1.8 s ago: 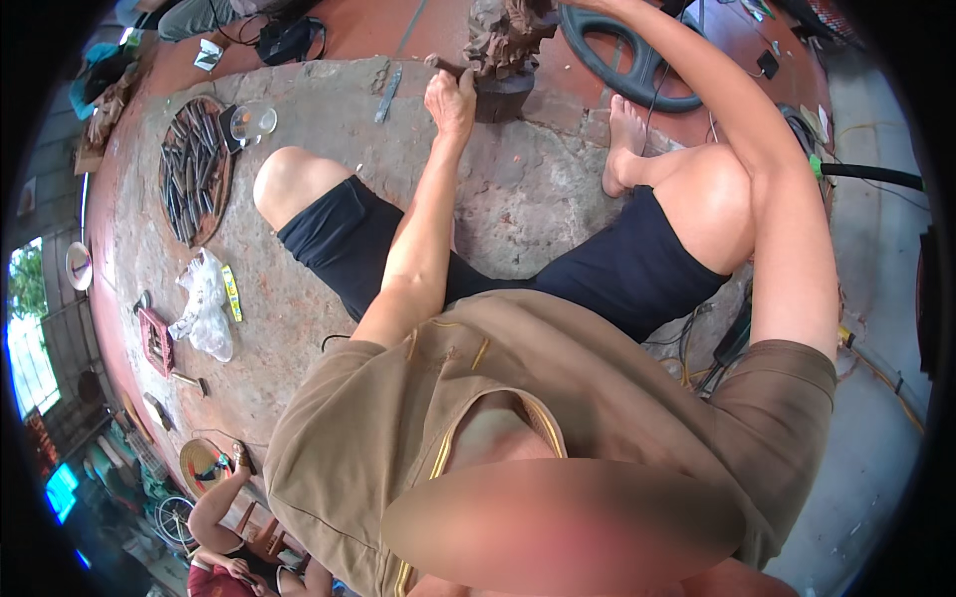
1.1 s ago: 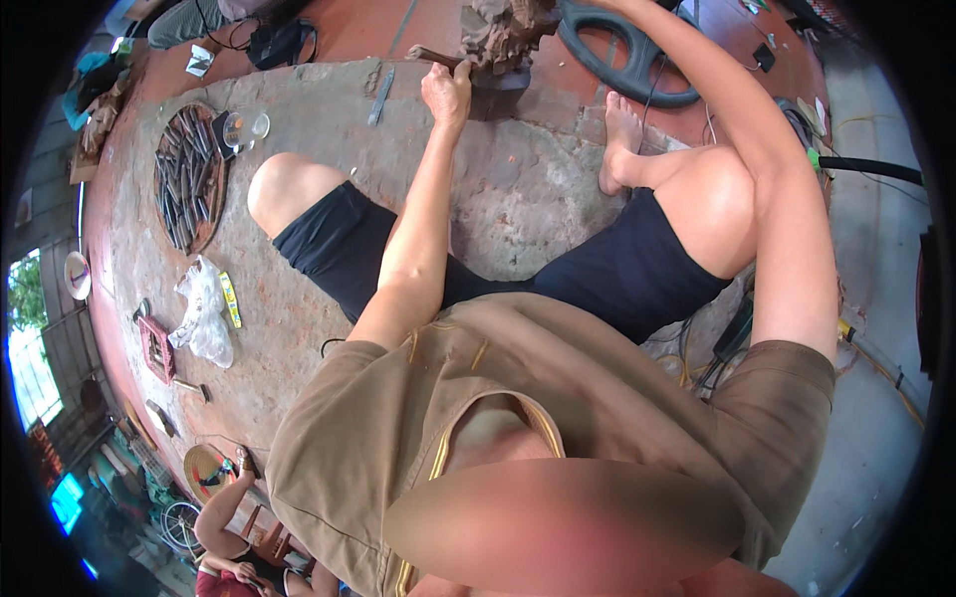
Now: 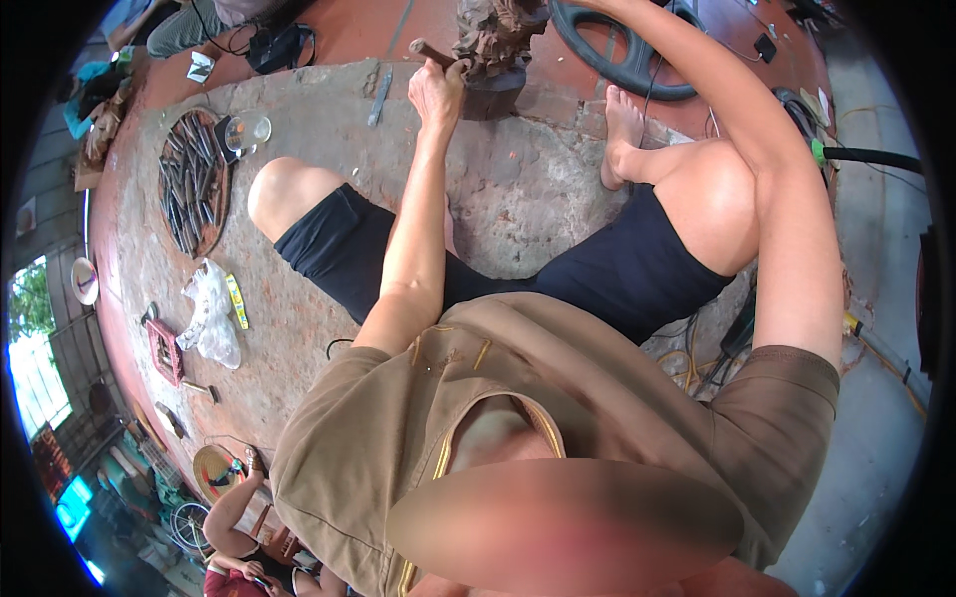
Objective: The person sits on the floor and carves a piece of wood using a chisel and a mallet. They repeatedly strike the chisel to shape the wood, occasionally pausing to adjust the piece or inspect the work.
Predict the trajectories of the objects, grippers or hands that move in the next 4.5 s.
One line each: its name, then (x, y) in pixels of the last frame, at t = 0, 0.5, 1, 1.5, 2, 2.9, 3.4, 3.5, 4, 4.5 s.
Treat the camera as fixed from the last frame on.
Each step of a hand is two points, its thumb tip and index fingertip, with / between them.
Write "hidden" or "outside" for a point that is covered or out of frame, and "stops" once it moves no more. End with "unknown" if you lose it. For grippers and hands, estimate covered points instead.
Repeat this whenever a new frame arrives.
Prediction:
wooden-handled carving chisel: (439, 58) (447, 51) (449, 65) (444, 65) (445, 68) (445, 51) (443, 61) (445, 56) (417, 61) (420, 61)
carved wooden statue: (496, 49) (495, 47) (495, 46) (494, 45) (494, 44) (501, 40) (495, 38) (495, 39) (471, 46) (471, 43)
left hand: (460, 62)/(448, 66) (465, 61)/(448, 63) (476, 60)/(464, 64) (472, 57)/(461, 61) (468, 69)/(461, 73) (474, 37)/(468, 37) (474, 50)/(467, 48) (476, 42)/(469, 39) (438, 61)/(434, 64) (443, 48)/(441, 50)

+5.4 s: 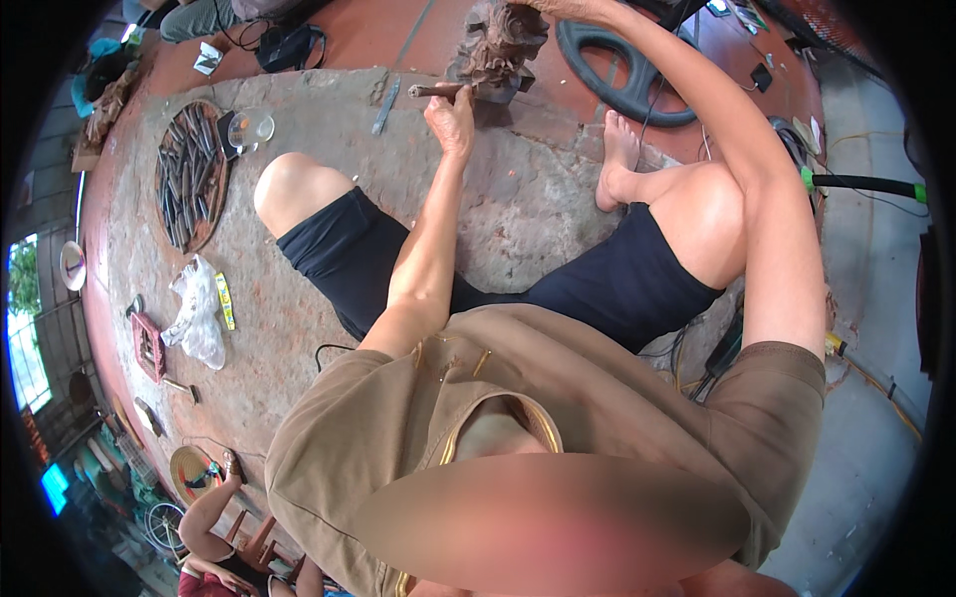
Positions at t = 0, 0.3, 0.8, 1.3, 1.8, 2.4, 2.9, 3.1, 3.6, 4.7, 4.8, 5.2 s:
wooden-handled carving chisel: (441, 91) (471, 89) (464, 80) (439, 82) (430, 81) (429, 86) (446, 91) (414, 85) (416, 94) (430, 112) (430, 111) (440, 108)
carved wooden statue: (499, 54) (505, 51) (500, 54) (495, 58) (496, 53) (488, 54) (483, 56) (479, 60) (473, 56) stops
left hand: (465, 80)/(463, 84) (489, 72)/(484, 70) (480, 69)/(473, 68) (463, 75)/(461, 78) (459, 75)/(455, 78) (458, 78)/(459, 86) (477, 87)/(480, 95) (446, 73)/(446, 74) (448, 77)/(446, 78) (462, 92)/(465, 97) (462, 93)/(466, 97) (472, 97)/(468, 94)
right hand: outside outside outside outside outside outside outside outside outside (436, 3)/outside stops

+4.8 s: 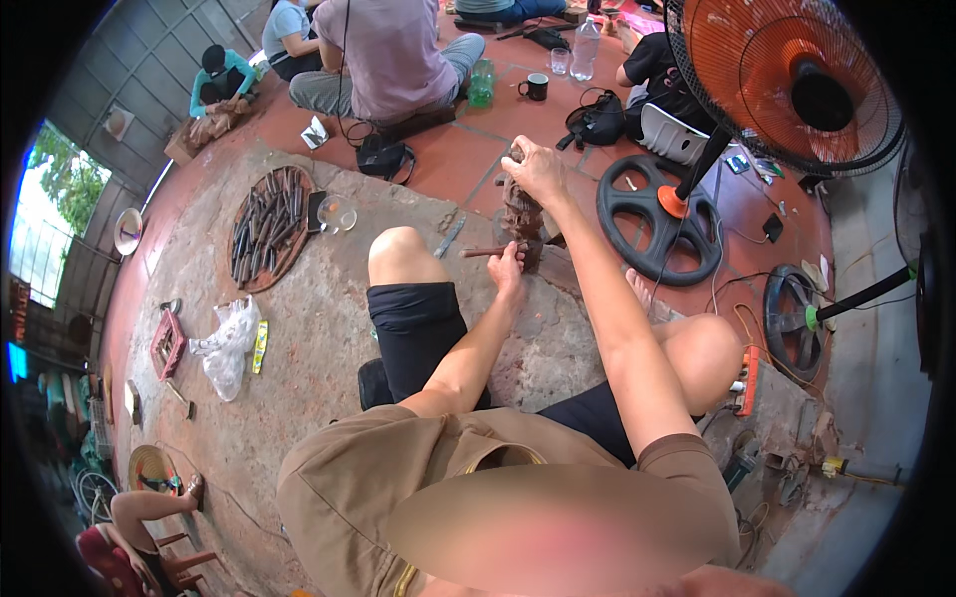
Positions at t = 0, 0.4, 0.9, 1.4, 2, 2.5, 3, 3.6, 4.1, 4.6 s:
wooden-handled carving chisel: (485, 251) (494, 250) (503, 252) (510, 255) (513, 252) (507, 246) (469, 240) (475, 241) stops
left hand: (514, 241)/(516, 246) (521, 246)/(518, 244) (531, 249)/(528, 246) (538, 252)/(534, 249) (541, 251)/(538, 250) (534, 245)/(533, 243) (493, 230)/(494, 229) (499, 232)/(501, 232) stops
right hand: (508, 160)/(518, 152) (511, 158)/(524, 150) (514, 164)/(525, 158) (504, 162)/(522, 159) (502, 158)/(517, 152) (508, 161)/(515, 155) (505, 176)/(505, 165) (493, 172)/(498, 159) (505, 175)/(509, 165) (504, 174)/(509, 165)

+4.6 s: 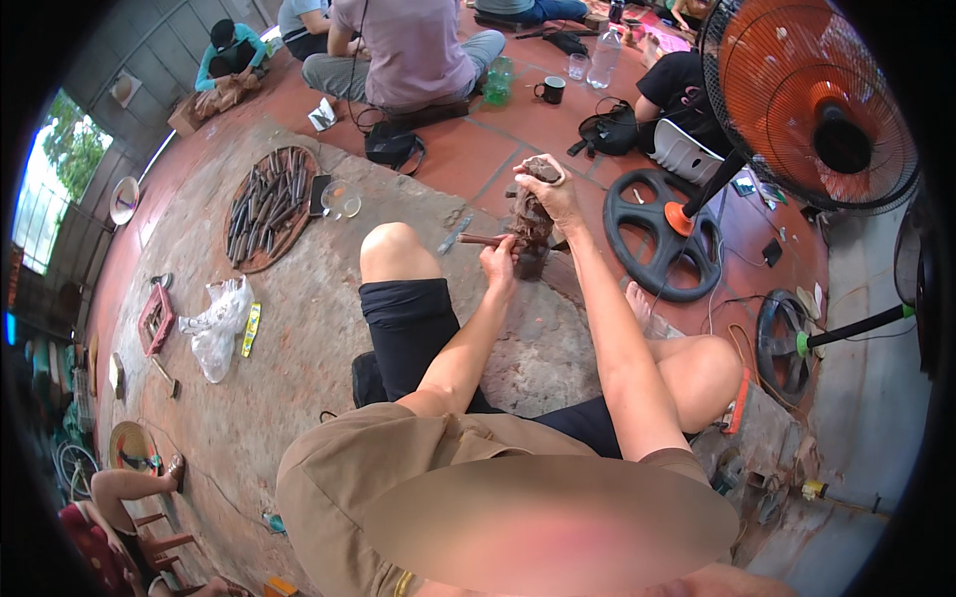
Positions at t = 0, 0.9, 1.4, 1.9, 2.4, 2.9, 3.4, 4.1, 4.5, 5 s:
wooden-handled carving chisel: (484, 240) (478, 236) (487, 231) (494, 230) (492, 181) (501, 182) (515, 166) (532, 158) stops
carved wooden statue: (533, 219) (545, 219) (557, 216) (564, 218) (552, 221) (552, 221) (551, 223) (556, 220) (551, 211) (542, 210)
left hand: (510, 235)/(511, 235) (504, 232)/(505, 230) (516, 227)/(514, 225) (521, 226)/(520, 223) (528, 183)/(522, 179) (534, 191)/(533, 192) (541, 178)/(536, 177) (557, 176)/(548, 176) (549, 167)/(534, 166) (541, 171)/(530, 170)
right hand: (519, 176)/(525, 167) (550, 174)/(546, 164) (570, 160)/(561, 156) (583, 175)/(577, 162) (560, 182)/(556, 167) (554, 176)/(553, 161) (559, 176)/(557, 163) (570, 170)/(571, 157) (553, 161)/(561, 155) (544, 159)/(553, 157)

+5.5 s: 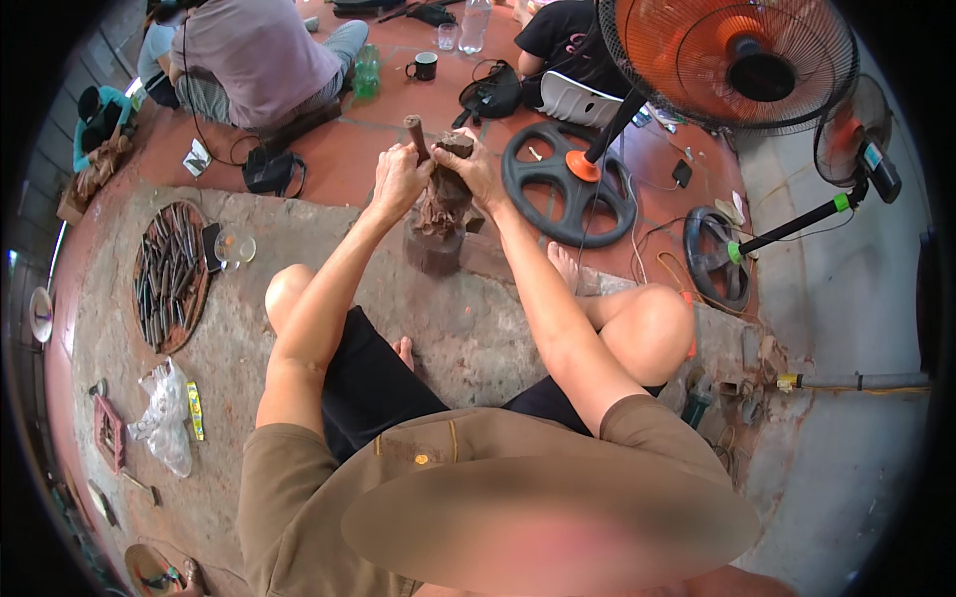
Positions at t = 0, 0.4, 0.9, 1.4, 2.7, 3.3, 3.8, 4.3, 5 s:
wooden-handled carving chisel: (418, 140) (386, 134) (406, 146) (405, 150) (415, 154) (422, 155) (415, 159) (414, 167) (404, 158)
left hand: (432, 160)/(420, 157) (418, 154)/(413, 156) (424, 175)/(417, 173) (422, 172)/(415, 172) (433, 175)/(423, 171) (434, 185)/(426, 179) (431, 179)/(419, 174) (437, 177)/(430, 170) (419, 179)/(410, 176)
right hand: (434, 150)/(445, 144) (438, 149)/(445, 143) (439, 146)/(448, 139) (436, 150)/(445, 142) (437, 149)/(444, 142) (433, 151)/(442, 142) (432, 150)/(440, 140) (425, 149)/(431, 134) (420, 139)/(426, 134)

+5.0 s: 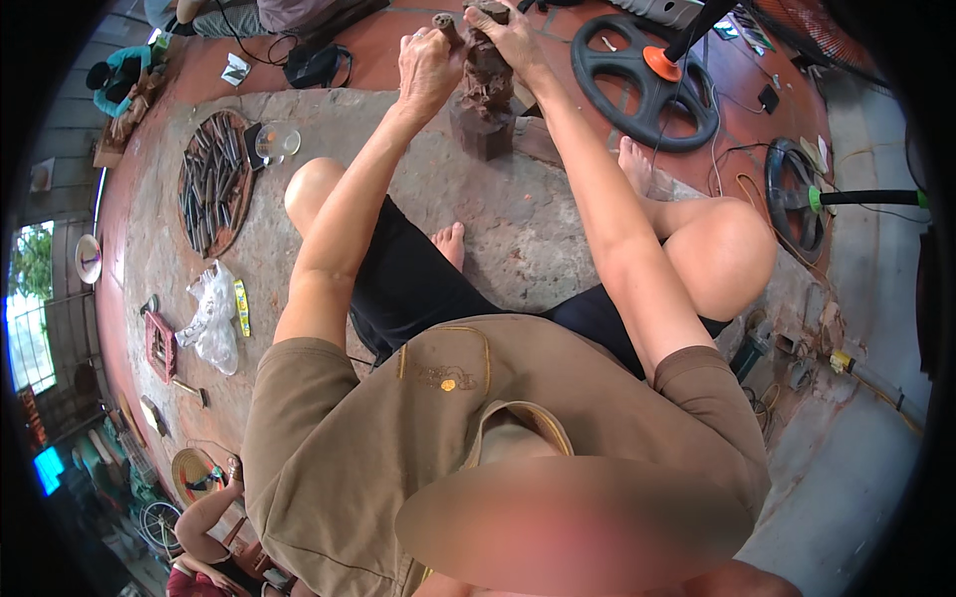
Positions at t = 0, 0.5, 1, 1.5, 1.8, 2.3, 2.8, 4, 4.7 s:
wooden-handled carving chisel: (450, 33) (436, 33) (453, 23) (451, 20) (449, 20) (454, 21) (470, 23) (477, 16) (470, 19)
left hand: (468, 54)/(458, 51) (462, 50)/(451, 46) (476, 45)/(459, 42) (473, 40)/(455, 41) (473, 41)/(454, 40) (474, 38)/(461, 33) (491, 40)/(483, 20) (497, 38)/(487, 30) (492, 38)/(483, 21)
right hand: (465, 12)/(475, 9) outside/(504, 1) (500, 8)/(502, 9) (493, 16)/(490, 9) (491, 18)/(488, 11) (490, 18)/(487, 12) stops

